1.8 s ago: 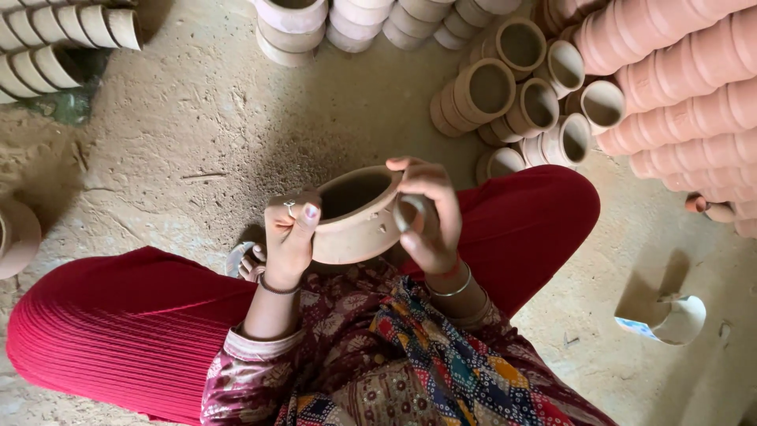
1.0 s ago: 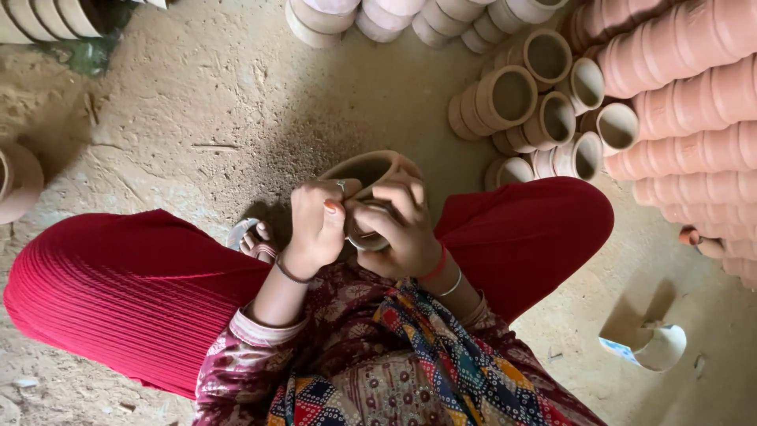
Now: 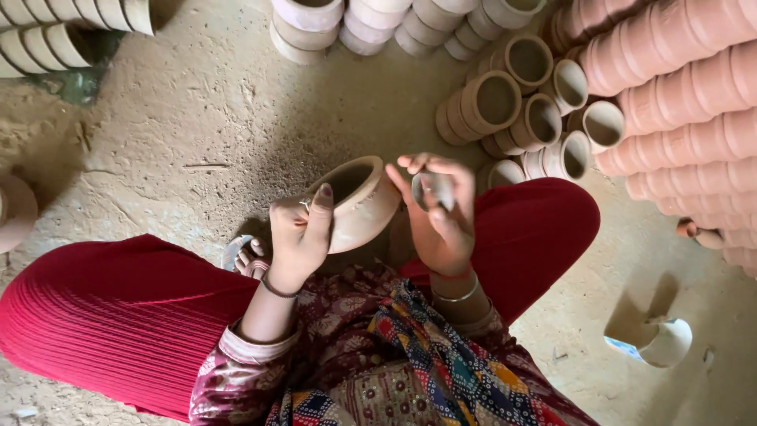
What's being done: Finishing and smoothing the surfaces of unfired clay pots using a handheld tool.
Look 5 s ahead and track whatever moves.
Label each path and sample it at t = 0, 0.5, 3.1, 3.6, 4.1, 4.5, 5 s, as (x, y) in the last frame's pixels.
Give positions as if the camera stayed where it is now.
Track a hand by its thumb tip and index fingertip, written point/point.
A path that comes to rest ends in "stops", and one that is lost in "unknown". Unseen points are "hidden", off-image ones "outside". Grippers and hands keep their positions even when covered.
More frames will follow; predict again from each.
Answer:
tan unfired clay pot: (352, 205) (334, 200) (658, 144) (525, 164) (521, 174) stops
metal ring scraping tool: (431, 192) (392, 225) hidden hidden hidden (381, 195) (435, 220)
right hand: (432, 214)/(427, 167) (365, 238)/(380, 202) (558, 169)/(580, 182) (486, 175)/(492, 172) (470, 185)/(498, 169) (433, 225)/(457, 195) (454, 222)/(439, 220)

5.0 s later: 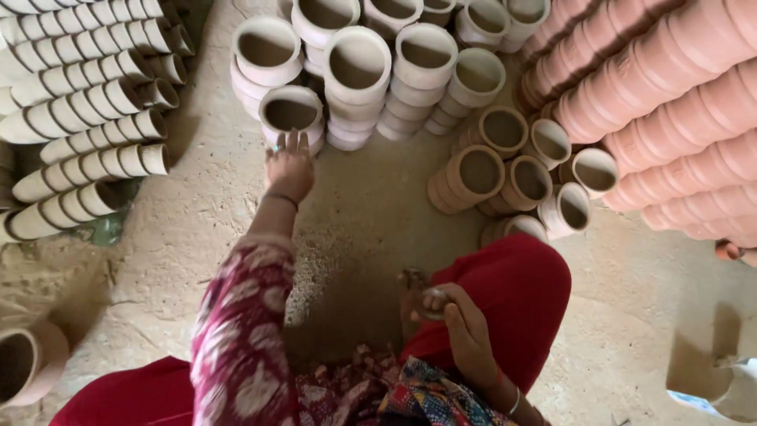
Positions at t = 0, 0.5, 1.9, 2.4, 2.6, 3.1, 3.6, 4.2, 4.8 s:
pinkish unfired clay pot: (291, 116) (300, 130) (362, 313) (354, 311) (361, 296) (364, 328) (359, 303) (344, 327) (362, 317)
metal ring scraping tool: (433, 304) (447, 294) (388, 289) (396, 283) (411, 270) (372, 288) (417, 293) (377, 305) (390, 292)
left hand: (303, 160)/(302, 136) (295, 128)/(296, 125) (325, 299)/(342, 253) (335, 291)/(279, 235) (334, 297)/(331, 257) (332, 310)/(342, 281) (317, 303)/(293, 252) (342, 296)/(307, 258) (329, 322)/(340, 271)
right hand: (451, 304)/(437, 304) (441, 310)/(444, 269) (375, 294)/(378, 264) (377, 291)/(380, 268) (393, 277)/(401, 257) (361, 306)/(360, 274) (406, 293)/(403, 265) (357, 315)/(352, 295) (376, 288)/(372, 278)

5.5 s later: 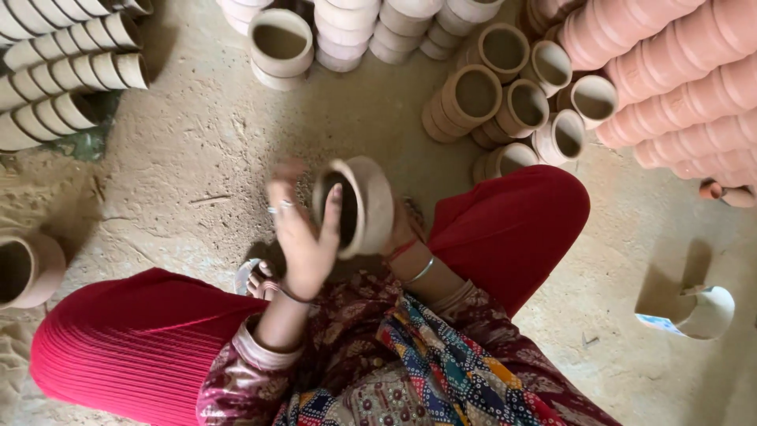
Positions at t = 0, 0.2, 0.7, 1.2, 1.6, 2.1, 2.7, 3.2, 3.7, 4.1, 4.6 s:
pinkish unfired clay pot: (355, 207) (363, 191) (361, 232) (351, 237) (333, 224) (355, 234) (331, 218) (309, 215) (315, 219) (358, 209) (340, 222)
metal ring scraping tool: (396, 174) (401, 167) (389, 189) (374, 197) (385, 184) (392, 181) (354, 237) (360, 250) (338, 248) (343, 240) (350, 230)
left hand: (332, 193)/(303, 174) (338, 206)/(346, 215) (322, 210)/(317, 248) (306, 210)/(311, 248) (270, 219)/(297, 207) (348, 229)/(340, 245) (320, 211)/(319, 252) (255, 207)/(282, 244) (263, 203)/(289, 223) (322, 214)/(322, 237) (323, 207)/(328, 239)
right hand: (383, 182)/(361, 174) (404, 167)/(381, 156) (390, 195)/(373, 173) (374, 214)/(359, 197) (387, 200)/(379, 174) (386, 194)/(387, 160) (319, 242)/(345, 208) (332, 259)/(345, 223) (319, 252)/(329, 217) (404, 180)/(385, 166) (333, 239)/(348, 197)

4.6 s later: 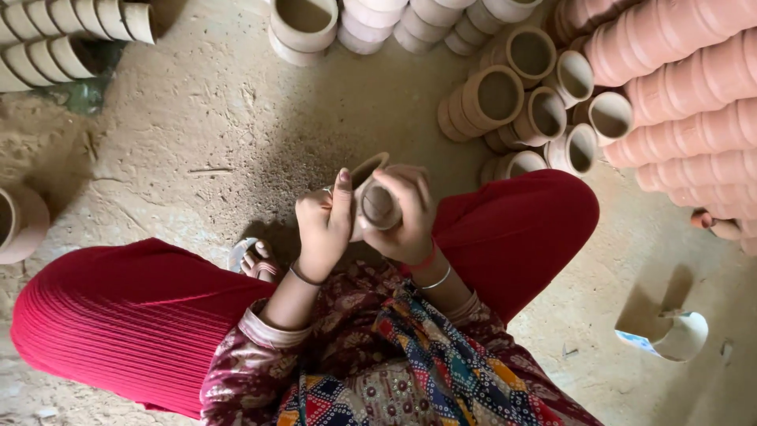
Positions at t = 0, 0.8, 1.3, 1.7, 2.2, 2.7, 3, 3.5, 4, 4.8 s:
pinkish unfired clay pot: (367, 195) (354, 192) (359, 195) (373, 203) (365, 202) (367, 210) (384, 227) (363, 206) (355, 208) (364, 206)
metal ring scraping tool: (380, 205) (377, 223) (418, 199) (445, 179) (421, 213) (399, 177) (406, 184) (419, 198) (402, 209) (433, 169)
left hand: (349, 178)/(347, 212) (310, 163)/(319, 205) (299, 157)/(321, 176) (359, 268)/(381, 202) (377, 268)/(384, 212) (375, 265)/(393, 248) (376, 274)/(393, 245) (357, 263)/(373, 202) (376, 260)/(394, 230) (333, 219)/(382, 208)
right hand: (360, 212)/(383, 170) (349, 238)/(374, 194) (400, 211)/(410, 174) (453, 196)/(434, 155) (410, 228)/(408, 187) (398, 184)/(391, 161) (416, 168)/(396, 151) (422, 208)/(411, 171) (393, 220)/(395, 182) (434, 181)/(416, 148)

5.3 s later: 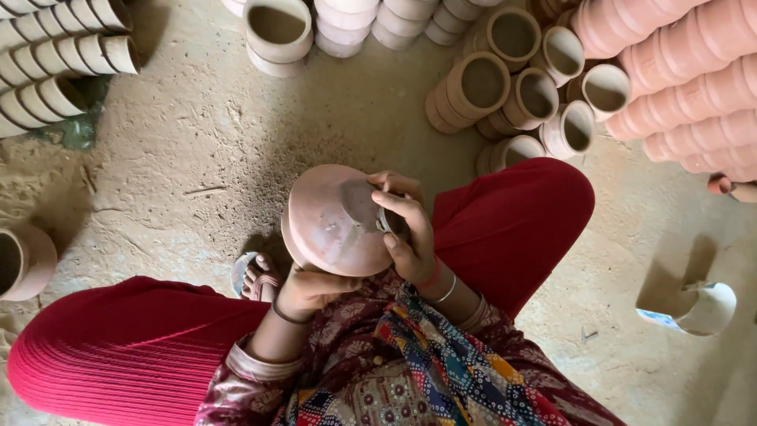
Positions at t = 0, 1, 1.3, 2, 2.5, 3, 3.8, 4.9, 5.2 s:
pinkish unfired clay pot: (337, 220) (323, 215) (329, 222) (328, 216) (353, 228) (340, 219) (322, 200) (326, 212) (311, 206)
metal ring scraping tool: (390, 221) (403, 178) (391, 223) (377, 259) (362, 197) (370, 226) (373, 213) (404, 159) (359, 207)
left hand: (349, 283)/(361, 213) (318, 274)/(324, 200) (297, 280)/(318, 198) (349, 278)/(351, 234) (369, 276)/(384, 241) (365, 276)/(376, 238) (256, 191)/(288, 173) (259, 200)/(293, 181) (247, 202)/(280, 179)
right hand: (388, 235)/(376, 197) (412, 186)/(396, 158) (391, 239)/(382, 196) (355, 266)/(357, 232) (352, 218)/(348, 183) (353, 231)/(361, 195) (360, 221)/(369, 179) (406, 167)/(398, 139) (341, 226)/(355, 175)

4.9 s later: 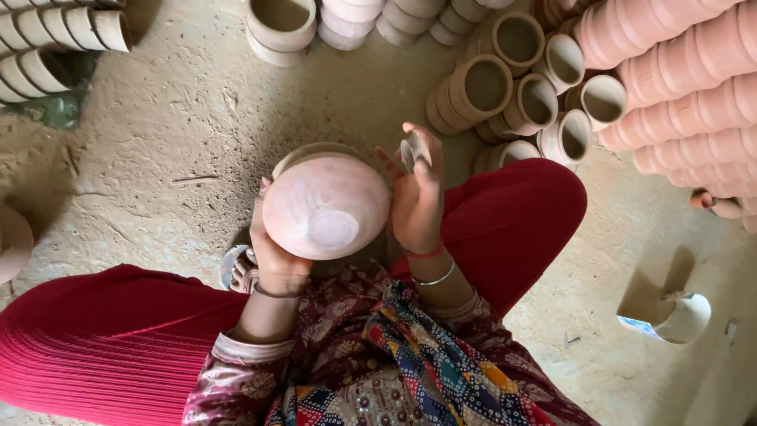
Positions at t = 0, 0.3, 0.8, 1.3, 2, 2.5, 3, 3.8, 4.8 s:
pinkish unfired clay pot: (326, 202) (313, 195) (323, 205) (330, 212) (335, 216) (334, 211) (347, 226) (331, 218) (340, 228)
metal ring scraping tool: (413, 153) (365, 198) (377, 228) (376, 226) (372, 213) (354, 226) (413, 162) (366, 229) (379, 192)
left hand: (259, 185)/(294, 168) (247, 186)/(281, 165) (273, 201)/(277, 244) (291, 209)/(289, 246) (305, 207)/(301, 245) (310, 214)/(318, 236) (316, 197)/(315, 228) (307, 200)/(299, 236) (309, 218)/(321, 234)
right hand: (416, 161)/(407, 132) (346, 217)/(363, 166) (362, 239)/(366, 191) (355, 232)/(354, 198) (355, 228)/(356, 193) (344, 240)/(342, 200) (420, 167)/(389, 149) (350, 239)/(349, 213) (377, 203)/(368, 168)

